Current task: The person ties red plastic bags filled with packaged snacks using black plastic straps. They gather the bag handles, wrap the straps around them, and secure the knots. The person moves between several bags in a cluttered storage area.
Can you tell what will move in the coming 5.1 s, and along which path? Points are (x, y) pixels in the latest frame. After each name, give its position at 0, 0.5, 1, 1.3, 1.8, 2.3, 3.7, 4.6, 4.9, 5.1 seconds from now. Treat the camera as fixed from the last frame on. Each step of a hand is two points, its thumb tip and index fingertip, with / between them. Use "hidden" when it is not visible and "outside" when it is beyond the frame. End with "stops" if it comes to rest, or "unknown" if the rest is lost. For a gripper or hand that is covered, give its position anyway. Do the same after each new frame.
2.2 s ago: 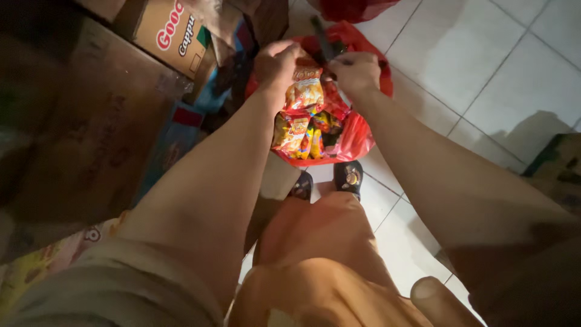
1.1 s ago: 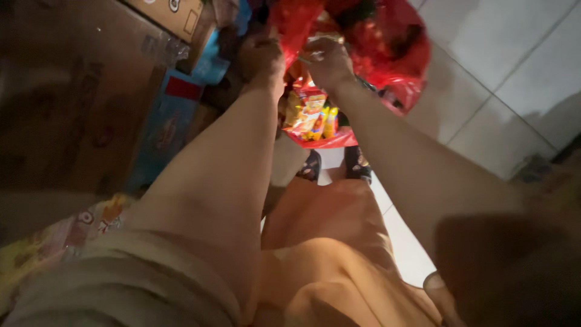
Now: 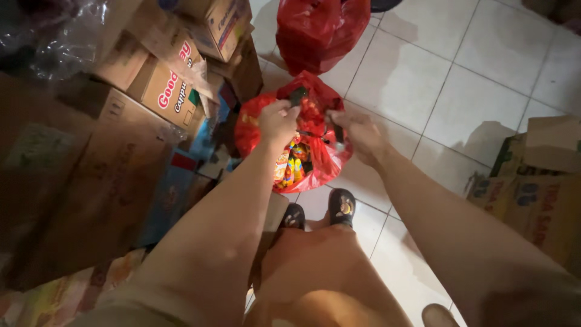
black plastic strap: (310, 134) (320, 107) (318, 111) (314, 119) (306, 117) (303, 131) (308, 143) (308, 135) (315, 126) (314, 122)
left hand: (297, 108)/(294, 111) (327, 103)/(318, 101) (317, 89)/(315, 115) (308, 88)/(309, 116) (310, 96)/(300, 95) (247, 120)/(242, 123) (293, 145)/(298, 115) (286, 121)/(283, 121) stops
right hand: (333, 116)/(325, 118) (315, 120)/(312, 110) (315, 108)/(309, 111) (317, 128)/(316, 125) (319, 109)/(319, 105) (361, 136)/(367, 142) (314, 150)/(319, 137) (329, 138)/(329, 136) (335, 135)/(336, 132) (326, 133)/(326, 132)

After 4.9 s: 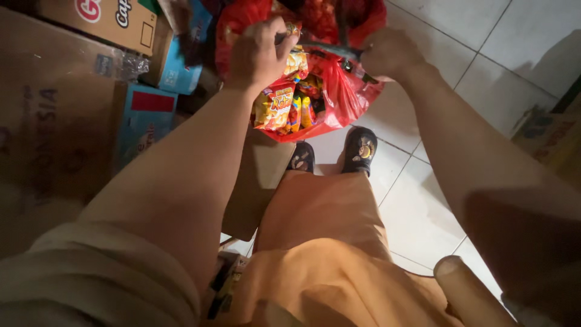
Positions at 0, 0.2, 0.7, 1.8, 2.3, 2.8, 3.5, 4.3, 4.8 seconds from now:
red plastic bag of yellow snack packets: (301, 64) (300, 64) (302, 68) (320, 83) (297, 100) (287, 103) (283, 94) (286, 79) (283, 91)
black plastic strap: (331, 50) (330, 43) (331, 40) (333, 35) (303, 64) (302, 55) (322, 58) (310, 62) (295, 67)
left hand: (291, 38)/(278, 38) (292, 42)/(284, 39) (294, 33)/(293, 40) (316, 42)/(318, 46) (318, 40)/(324, 42) (330, 15)/(334, 22) (288, 12)/(290, 13) outside (270, 72)/(270, 58)
right hand: (362, 65)/(363, 58) (348, 62)/(347, 60) (347, 44)/(346, 39) (370, 11)/outside (348, 72)/(329, 60) (327, 74)/(313, 63) (364, 89)/(362, 83) (418, 122)/(418, 117) (344, 88)/(348, 69)

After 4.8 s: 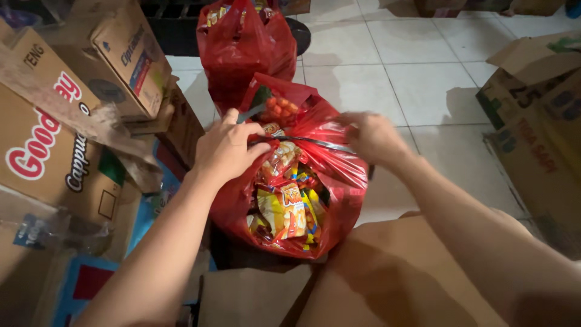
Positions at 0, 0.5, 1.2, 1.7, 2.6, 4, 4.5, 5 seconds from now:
black plastic strap: (290, 139) (284, 138) (284, 138) (285, 126) (291, 118) (280, 117) (292, 115) (289, 133)
left hand: (267, 149)/(261, 135) (251, 130)/(253, 127) (248, 150)/(245, 145) (259, 123)/(264, 118) (246, 72)/(206, 57) (286, 100)/(286, 105) (278, 97)/(272, 94) (273, 99)/(266, 97)
right hand: (348, 138)/(340, 122) (322, 143)/(322, 138) (341, 97)/(329, 107) (291, 98)/(277, 94) (294, 100)/(281, 101) (284, 110)/(288, 94) (295, 130)/(308, 131) (309, 167)/(321, 171)

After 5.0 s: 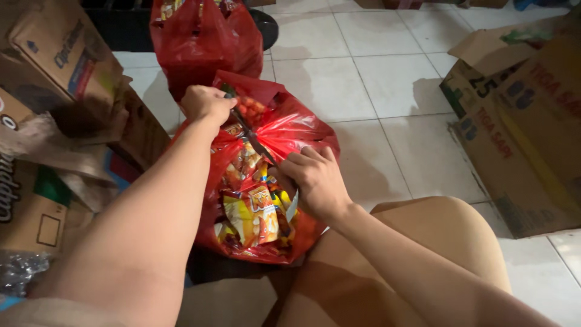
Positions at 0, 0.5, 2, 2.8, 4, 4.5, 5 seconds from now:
red plastic bag of yellow snack packets: (263, 171) (259, 168) (245, 167) stops
black plastic strap: (251, 138) (254, 142) (265, 126) (265, 126) hidden hidden hidden
left hand: (235, 99)/(228, 98) (233, 100)/(227, 98) (356, 116)/(344, 108) outside unknown
right hand: (273, 173)/(287, 177) (281, 182)/(291, 183) (336, 153)/(330, 147) (526, 16)/(463, 18) outside unknown

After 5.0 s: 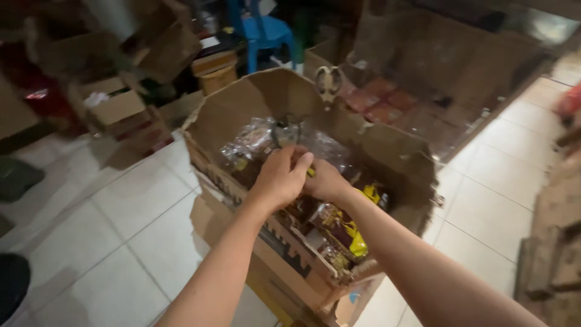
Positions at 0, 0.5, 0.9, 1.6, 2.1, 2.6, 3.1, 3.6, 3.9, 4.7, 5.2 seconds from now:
long black plastic strap: (289, 134) (278, 138) (286, 143) (224, 144) (260, 117) (259, 84) (231, 95) (223, 96) (221, 117) (272, 111) (238, 78)
cream-handled scissors: (328, 88) (328, 88) (328, 88) (328, 88) (328, 88) (328, 88) (328, 88) (328, 88) (328, 88) (331, 77) (326, 59)
left hand: (308, 155)/(302, 151) (253, 134)/(256, 139) (263, 134)/(265, 141) (247, 134)/(216, 145) (259, 123)/(251, 131) (250, 77)/(240, 97) (173, 43)/(171, 46) (96, 28)/(110, 39) (44, 35)/(68, 45) (308, 116)/(297, 115) (271, 90)/(264, 91)
right hand: (295, 180)/(294, 166) (272, 162)/(272, 163) (278, 175)/(281, 165) (239, 167)/(236, 168) (251, 157)/(246, 152) (275, 130)/(254, 113) (305, 96)/(269, 115) (294, 93)/(270, 93) (316, 127)/(303, 130) (326, 98)/(327, 91) (333, 76)/(330, 68)

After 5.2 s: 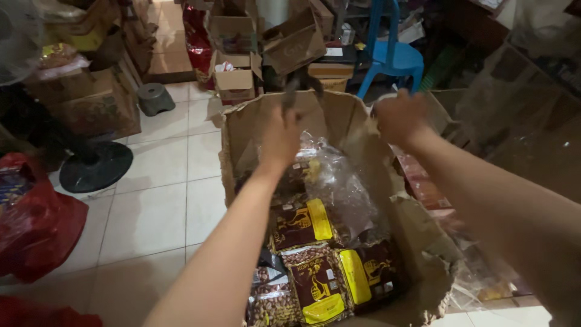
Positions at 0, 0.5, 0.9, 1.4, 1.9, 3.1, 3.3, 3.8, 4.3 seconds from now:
long black plastic strap: (295, 89) (292, 65) (297, 82) (236, 99) (143, 189) outside outside outside outside
cream-handled scissors: (386, 104) (356, 72) (350, 83) (380, 159) (357, 135) hidden hidden hidden hidden
left hand: (293, 109)/(291, 108) (283, 84)/(280, 74) (289, 101)/(289, 91) (239, 116)/(236, 101) (118, 148)/(125, 141) outside outside outside outside
right hand: (384, 125)/(387, 115) (368, 95)/(387, 59) (361, 98)/(376, 82) (378, 152)/(381, 144) (270, 132)/(279, 119) outside outside outside outside

